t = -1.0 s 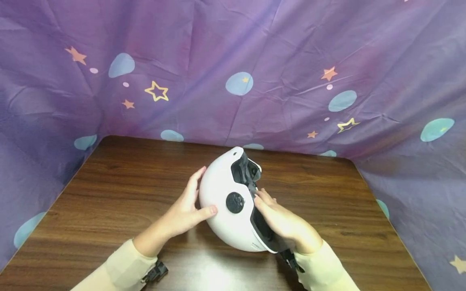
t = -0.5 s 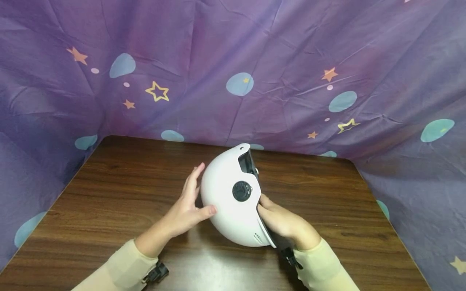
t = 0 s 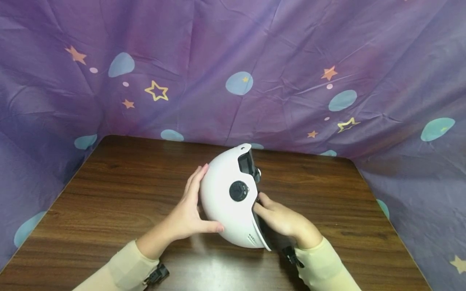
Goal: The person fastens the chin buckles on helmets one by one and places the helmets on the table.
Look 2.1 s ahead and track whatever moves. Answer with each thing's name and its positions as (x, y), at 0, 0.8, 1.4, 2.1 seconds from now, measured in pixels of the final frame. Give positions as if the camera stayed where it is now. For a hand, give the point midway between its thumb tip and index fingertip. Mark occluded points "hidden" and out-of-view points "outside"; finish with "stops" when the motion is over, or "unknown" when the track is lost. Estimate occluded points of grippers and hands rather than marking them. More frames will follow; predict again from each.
right hand: (257, 195) (250, 200) (242, 212) (264, 189)

